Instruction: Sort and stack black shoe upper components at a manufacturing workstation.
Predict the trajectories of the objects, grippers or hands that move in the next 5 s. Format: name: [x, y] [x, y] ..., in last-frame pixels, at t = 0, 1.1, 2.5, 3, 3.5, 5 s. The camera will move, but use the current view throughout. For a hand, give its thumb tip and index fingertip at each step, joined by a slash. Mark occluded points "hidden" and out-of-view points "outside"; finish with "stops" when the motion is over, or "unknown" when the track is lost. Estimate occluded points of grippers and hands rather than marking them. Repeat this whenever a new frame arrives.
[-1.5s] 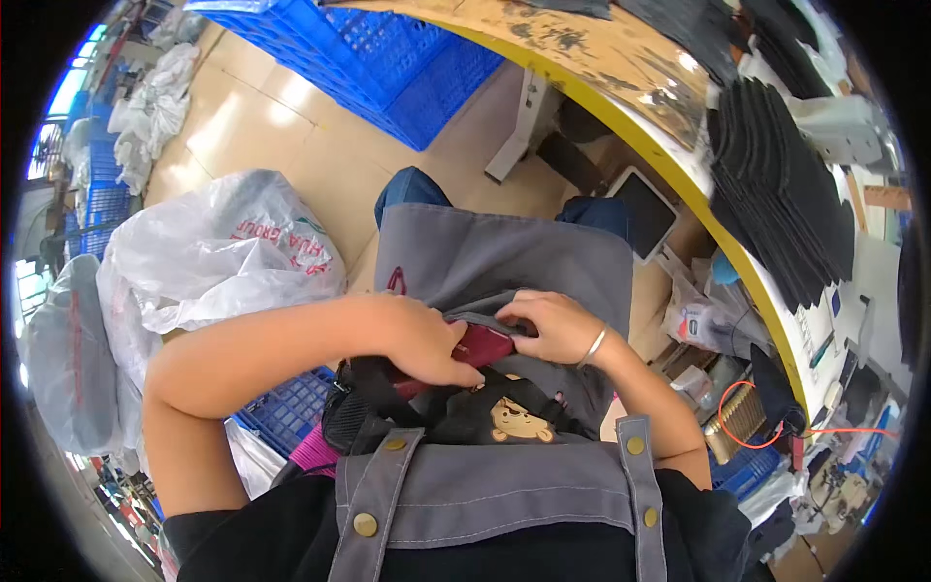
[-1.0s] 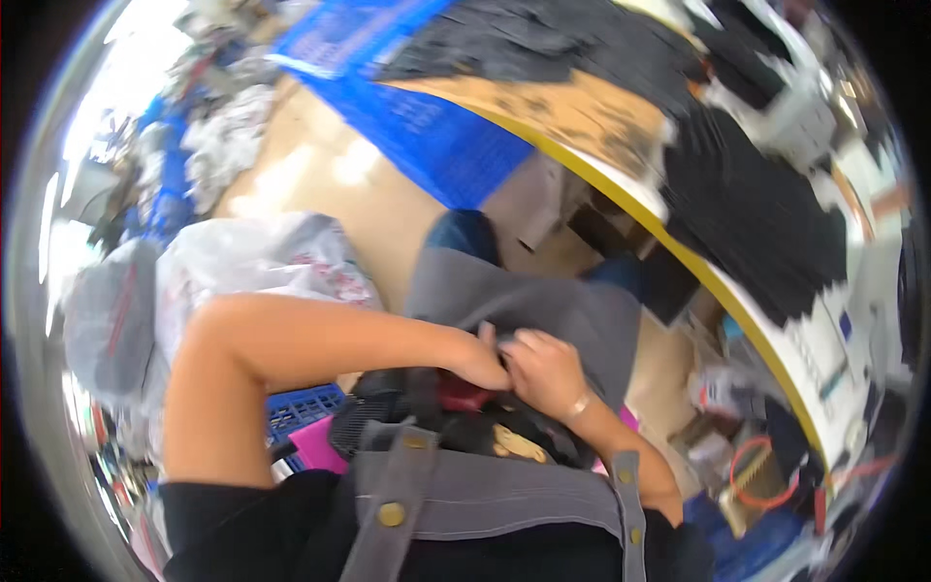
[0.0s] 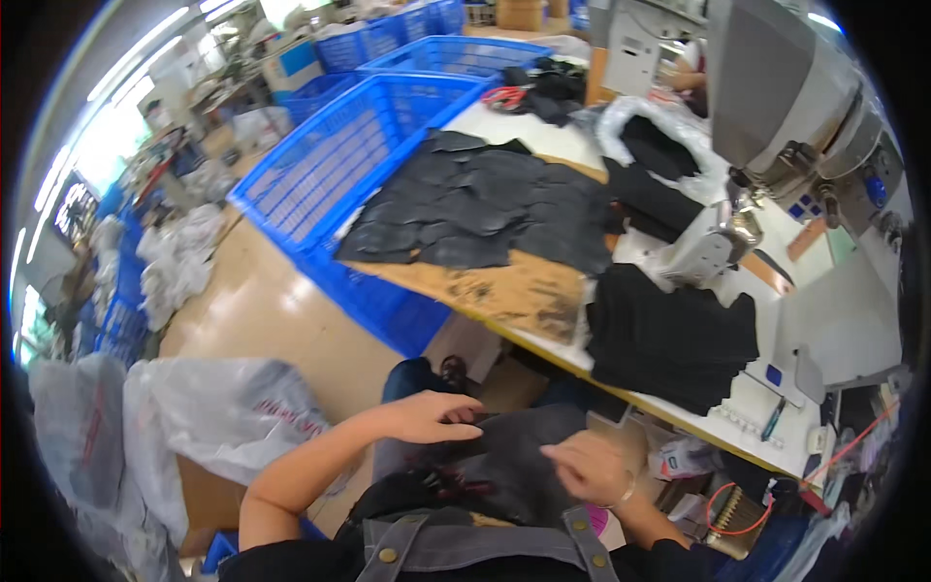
small black oval reinforcement piece: [465, 250] [465, 250] [473, 252] [410, 148] [518, 266] [701, 340]
left hand: [474, 435]/[478, 407] [433, 284]/[433, 274] [496, 222]/[489, 214] [402, 130]/[392, 140] [497, 250]/[490, 224] [680, 330]/[661, 320]
right hand: [557, 462]/[549, 452] [693, 367]/[709, 332] [492, 261]/[481, 220] [492, 267]/[496, 242] [510, 328]/[513, 270] [712, 356]/[717, 353]

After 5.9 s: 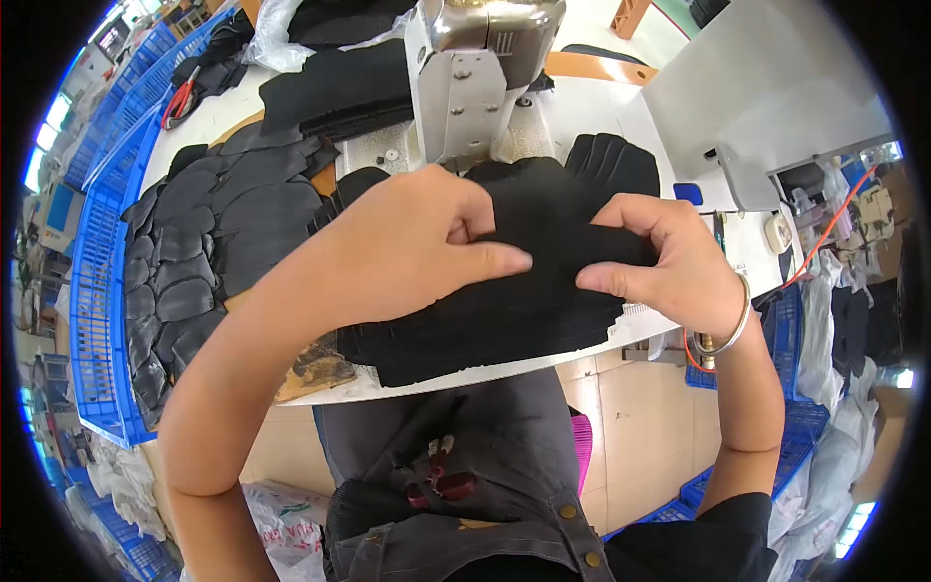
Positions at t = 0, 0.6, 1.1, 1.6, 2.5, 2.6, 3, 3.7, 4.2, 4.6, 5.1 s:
small black oval reinforcement piece: [560, 259] [547, 261] [541, 259] [546, 265] [531, 264] [528, 266] [528, 265] [557, 245] [558, 243] [559, 247] [514, 273]
large black shoe upper panel: [531, 233] [531, 233] [531, 233] [531, 233] [531, 233] [531, 233] [531, 233] [531, 233] [531, 233] [531, 233] [491, 249]
left hand: [512, 266]/[438, 255] [515, 284]/[431, 259] [512, 282]/[429, 256] [514, 295]/[447, 262] [467, 290]/[425, 282] [466, 290]/[426, 281] [460, 296]/[432, 277] [514, 365]/[558, 258] unknown
right hand: [580, 280]/[599, 248] [581, 283]/[600, 264] [579, 283]/[597, 262] [552, 304]/[582, 251] [566, 286]/[602, 241] [567, 287]/[604, 241] [569, 289]/[605, 245] [606, 237]/[633, 258] [602, 247]/[638, 252] [607, 256]/[627, 216] [613, 256]/[602, 211]

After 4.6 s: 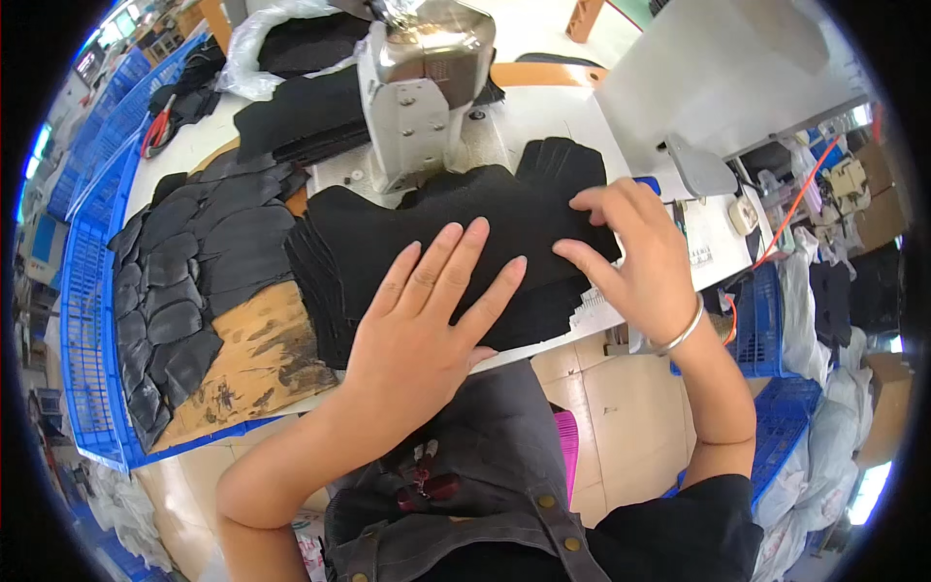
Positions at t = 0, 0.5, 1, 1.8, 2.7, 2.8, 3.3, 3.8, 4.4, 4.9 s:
small black oval reinforcement piece: [512, 250] [470, 279] [211, 310] [346, 99] stops
large black shoe upper panel: [465, 218] [451, 254] [230, 254] [334, 97] stops
small black oval reinforcement piece: [186, 364] [186, 364] [186, 364] [186, 364] [186, 364] [186, 364] [199, 381] [251, 506] [365, 427] [495, 251]
left hand: [477, 358]/[515, 264] [461, 338]/[423, 249] [179, 304]/[167, 219] [301, 83]/[271, 65] [196, 273]/[192, 265] [189, 314]/[182, 303] [206, 396]/[195, 385] [227, 483]/[231, 475] [334, 409]/[388, 346] [483, 280]/[423, 275]
right hand: [561, 254]/[577, 215] [569, 255]/[552, 213] [508, 318]/[444, 276] [548, 77]/[541, 68] [588, 150]/[573, 119] [555, 187]/[530, 159] [293, 414]/[258, 398] [273, 443]/[244, 430] [443, 431]/[417, 390] [515, 271]/[521, 234]

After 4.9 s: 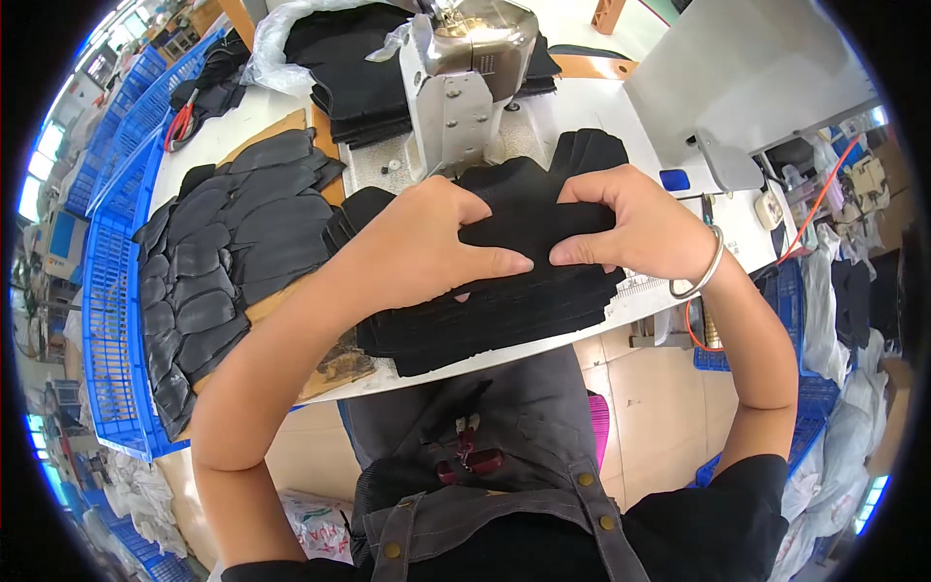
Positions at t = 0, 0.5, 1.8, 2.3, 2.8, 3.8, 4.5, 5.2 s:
small black oval reinforcement piece: [535, 237] [536, 245] [519, 253] [542, 239] [557, 239] [547, 242] [530, 241] [542, 243]
large black shoe upper panel: [516, 196] [516, 196] [516, 196] [516, 196] [516, 196] [516, 196] [478, 207] [486, 208]
left hand: [524, 265]/[465, 261] [519, 275]/[440, 260] [483, 277]/[437, 267] [487, 290]/[488, 218] [514, 362]/[564, 254] [514, 354]/[569, 263] [504, 315]/[514, 206] [508, 343]/[571, 256]
right hand: [554, 257]/[557, 222] [562, 268]/[564, 225] [566, 272]/[585, 219] [560, 274]/[573, 222] [601, 228]/[631, 237] [604, 265]/[598, 206] [587, 261]/[576, 225] [592, 272]/[577, 226]

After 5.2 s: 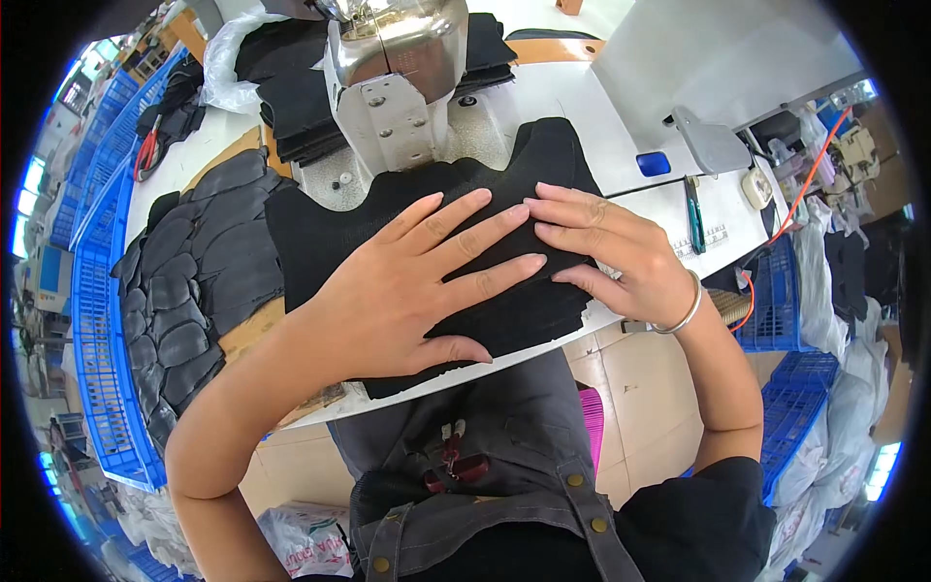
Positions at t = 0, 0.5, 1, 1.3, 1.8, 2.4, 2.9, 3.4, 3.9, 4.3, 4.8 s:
small black oval reinforcement piece: [502, 255] [488, 274] [447, 294] [135, 138] hidden hidden [326, 94] stops
large black shoe upper panel: [444, 218] [428, 233] [413, 261] [142, 123] [300, 62] [447, 53] [315, 93] stops
small black oval reinforcement piece: [244, 294] [244, 294] [244, 294] [244, 294] [244, 294] [244, 294] [244, 294] [244, 294] [247, 293] [238, 301] [220, 316]
left hand: [477, 361]/[538, 265] [480, 366]/[531, 314] [265, 319]/[300, 228] [103, 211]/[116, 138] [300, 128]/[326, 89] [361, 43]/[352, 41] [251, 141]/[252, 137] [245, 284]/[234, 257] [236, 285]/[229, 273] [237, 273]/[236, 282] [234, 278]/[240, 279]
right hand: [565, 276]/[543, 229] [568, 273]/[539, 244] [552, 289]/[539, 249] [616, 231]/[644, 172] [597, 227]/[603, 176] [602, 225]/[605, 187] [615, 212]/[605, 188] [625, 192]/[612, 178] [629, 197]/[618, 183] [596, 204]/[577, 188] [237, 298]/[262, 277]

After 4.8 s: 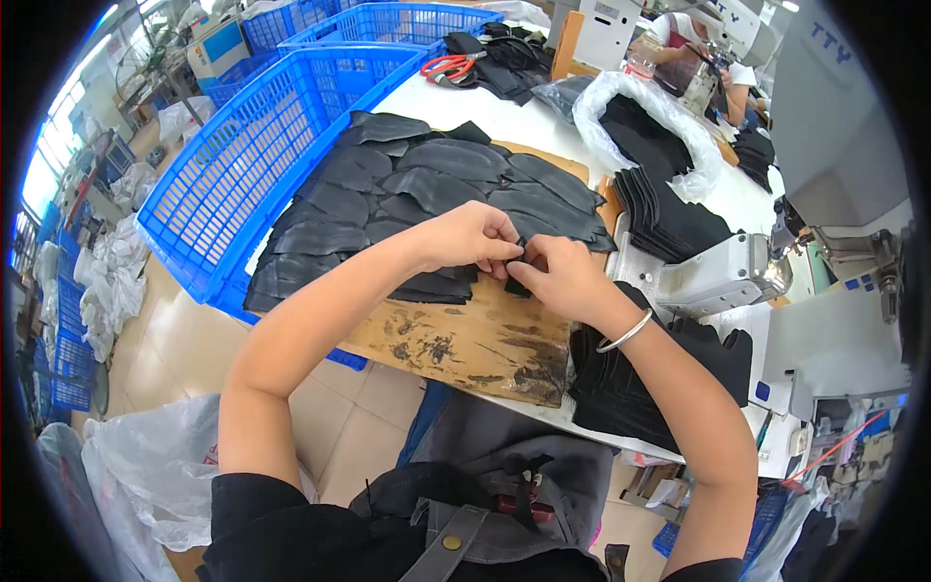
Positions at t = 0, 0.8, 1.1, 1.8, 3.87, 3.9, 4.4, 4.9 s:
small black oval reinforcement piece: [521, 274] [700, 306] [710, 368] [715, 387] [705, 379] [704, 378] [699, 383] [708, 383]
left hand: [521, 253]/[515, 255] [468, 245]/[477, 226] [664, 346]/[672, 308] [686, 398]/[657, 361] [669, 382]/[645, 363] [669, 383]/[646, 364] [662, 380]/[653, 355] [650, 447]/[696, 385]
right hand: [513, 268]/[533, 271] [773, 321]/[752, 316] [783, 364]/[758, 363] [714, 404]/[718, 363] [697, 404]/[716, 350] [697, 405]/[715, 351] [695, 406]/[715, 351] [724, 385]/[732, 361]

